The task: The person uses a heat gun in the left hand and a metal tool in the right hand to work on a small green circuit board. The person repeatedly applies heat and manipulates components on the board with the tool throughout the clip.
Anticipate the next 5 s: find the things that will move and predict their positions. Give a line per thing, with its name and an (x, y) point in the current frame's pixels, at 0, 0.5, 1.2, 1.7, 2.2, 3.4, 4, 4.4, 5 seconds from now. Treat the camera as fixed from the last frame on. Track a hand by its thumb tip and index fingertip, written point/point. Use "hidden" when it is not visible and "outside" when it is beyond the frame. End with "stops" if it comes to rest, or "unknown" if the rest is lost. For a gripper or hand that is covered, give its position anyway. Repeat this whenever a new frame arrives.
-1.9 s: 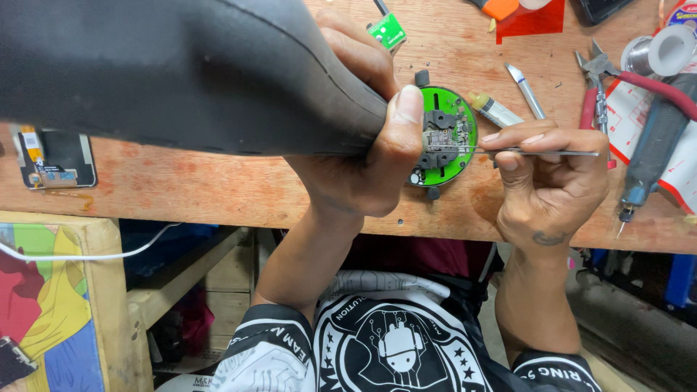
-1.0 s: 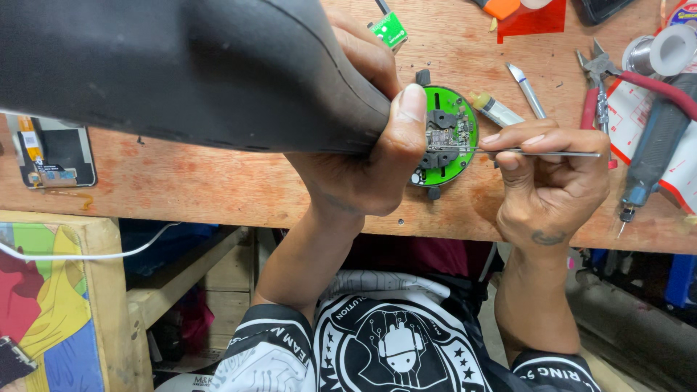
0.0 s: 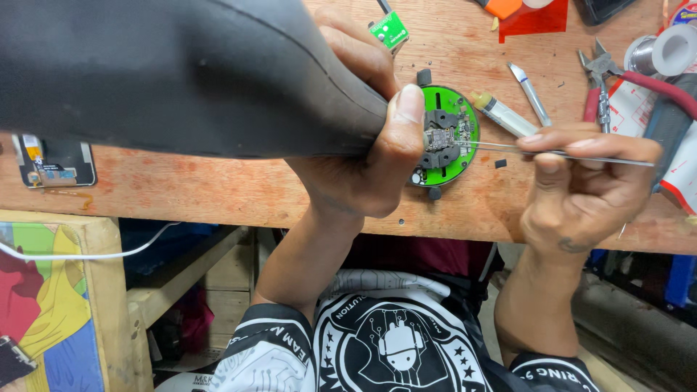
metal tweezers: (560, 154) (562, 153) (534, 155) (528, 154) (529, 154) (538, 159) (534, 140) (530, 139) (497, 205)
left hand: (409, 94)/(393, 117) (408, 96)/(385, 109) (414, 95)/(393, 111) (414, 95)/(396, 115) (413, 93)/(396, 113) (408, 91)/(388, 98) (402, 86)/(382, 92) (401, 92)/(384, 96) (411, 94)/(392, 101)
right hand: (541, 149)/(580, 155) (547, 151)/(586, 158) (515, 151)/(550, 154) (510, 150)/(542, 151) (509, 150)/(544, 152) (522, 154)/(557, 159) (517, 138)/(553, 137) (513, 141)/(550, 139) (488, 201)/(526, 211)

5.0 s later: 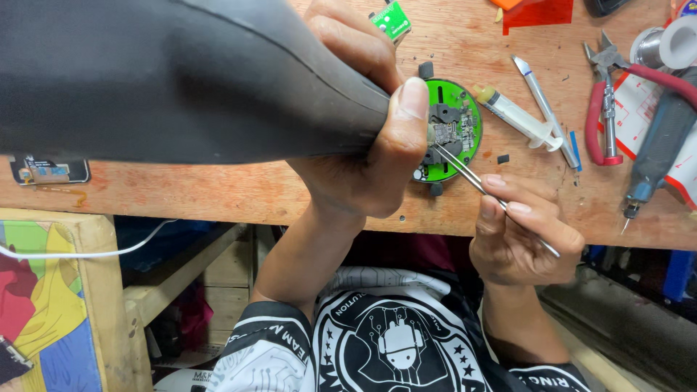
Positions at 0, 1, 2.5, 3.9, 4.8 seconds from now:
black heat gun: (198, 85) (202, 84) (201, 61) (175, 70) (163, 61)
metal tweezers: (498, 200) (484, 197) (474, 194) (510, 180) (550, 122)
left hand: (412, 88)/(392, 95) (417, 90)/(402, 94) (412, 82)/(393, 83) (329, 83)/(311, 68) (322, 64)/(308, 60)
right hand: (488, 196)/(527, 207) (468, 190)/(501, 204) (459, 186)/(485, 197) (501, 172)/(531, 183) (535, 126)/(572, 118)

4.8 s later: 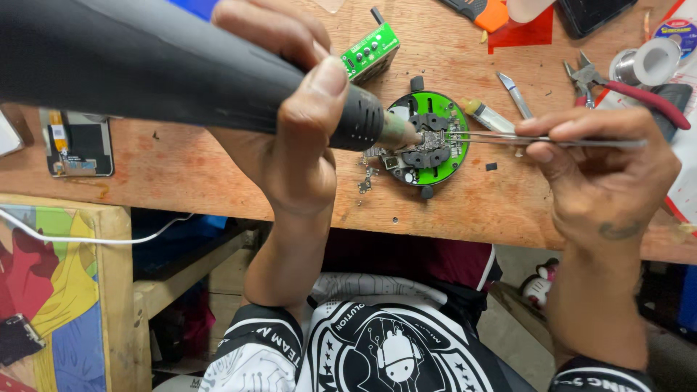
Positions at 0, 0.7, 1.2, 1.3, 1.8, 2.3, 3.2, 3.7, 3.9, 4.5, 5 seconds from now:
black heat gun: (185, 71) (184, 76) (184, 75) (184, 76) (202, 73) (215, 69) (220, 69) (211, 78) (211, 90) (205, 95) (212, 90)
metal tweezers: (547, 139) (500, 121) (493, 123) (493, 123) (496, 121) (498, 122) (499, 125) (541, 130) (539, 133) (531, 129) (527, 131)
left hand: (323, 77)/(312, 74) (330, 88)/(314, 81) (341, 82)/(323, 80) (343, 79)/(325, 76) (347, 79)/(320, 72) (365, 74)/(338, 80) (370, 71)/(338, 72) (385, 76)/(356, 80) (410, 91)/(393, 103) (409, 89)/(392, 96) (410, 87)/(394, 107)
right hand: (532, 143)/(568, 136) (491, 128)/(517, 110) (479, 127)/(505, 109) (479, 126)/(503, 110) (484, 122)/(510, 108) (488, 124)/(516, 109) (488, 124)/(516, 112) (524, 129)/(563, 122) (524, 138)/(562, 129) (519, 124)/(552, 121) (515, 127)/(550, 126)

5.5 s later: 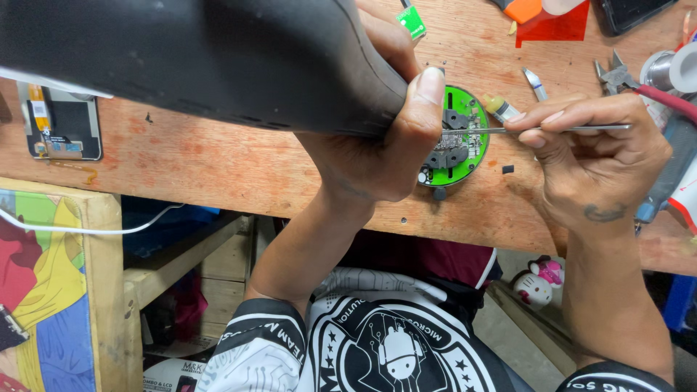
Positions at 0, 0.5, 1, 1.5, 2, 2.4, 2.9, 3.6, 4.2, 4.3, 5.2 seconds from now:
black heat gun: (223, 61) (211, 71) (204, 75) (205, 72) (211, 83) (226, 72) (214, 91) (219, 87) (222, 86) (229, 76) (219, 77)
metal tweezers: (537, 130) (577, 152) (589, 154) (540, 134) (544, 135) (548, 136) stops
left hand: (428, 74)/(407, 97) (429, 86)/(410, 95) (412, 82)/(395, 84) (409, 80)/(387, 80) (432, 87)/(416, 99) (439, 93)/(425, 99) (438, 94)/(424, 100) (440, 98)/(424, 102) (449, 100)/(436, 114) (447, 104)/(434, 115) (437, 92)/(424, 98)
right hand: (527, 119)/(562, 125) (566, 146)/(606, 156) (571, 145)/(613, 146) (522, 136)/(561, 126) (532, 135)/(571, 133) (533, 136)/(572, 135) (534, 135)/(574, 136) (538, 135)/(576, 137) stops

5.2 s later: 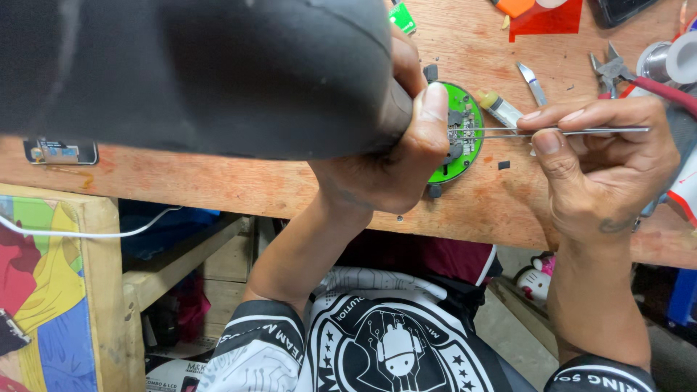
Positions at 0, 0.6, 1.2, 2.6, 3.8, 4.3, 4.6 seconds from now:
black heat gun: (212, 78) (218, 82) (207, 93) (207, 87) stops
right hand: (542, 131)/(576, 129) (538, 129)/(573, 129) (538, 130)/(575, 129) (520, 127)/(555, 120) stops

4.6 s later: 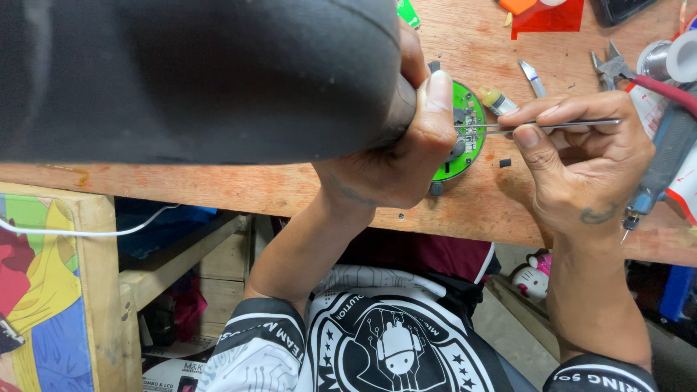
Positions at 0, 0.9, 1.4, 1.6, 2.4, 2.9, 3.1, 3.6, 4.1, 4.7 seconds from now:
black heat gun: (207, 82) (204, 87) (220, 76) (213, 93) (218, 100) (219, 90) (224, 88) (224, 95) (225, 90) hidden
metal tweezers: (537, 125) (541, 124) (560, 121) (560, 123) (559, 125) (556, 125) (558, 126) (558, 127) (553, 125) (552, 124)
left hand: (437, 78)/(422, 97) (429, 82)/(418, 95) (448, 89)/(434, 96) (462, 89)/(457, 93) (449, 93)/(447, 90) (438, 95)/(438, 94) (441, 98)/(442, 97) stops
right hand: (517, 124)/(555, 119) (528, 124)/(565, 121) (552, 125)/(590, 120) (554, 128)/(591, 121) (546, 122)/(583, 123) (542, 125)/(581, 123) (542, 125)/(579, 123) (543, 125)/(577, 124) (535, 125)/(574, 122) (534, 124)/(572, 121)

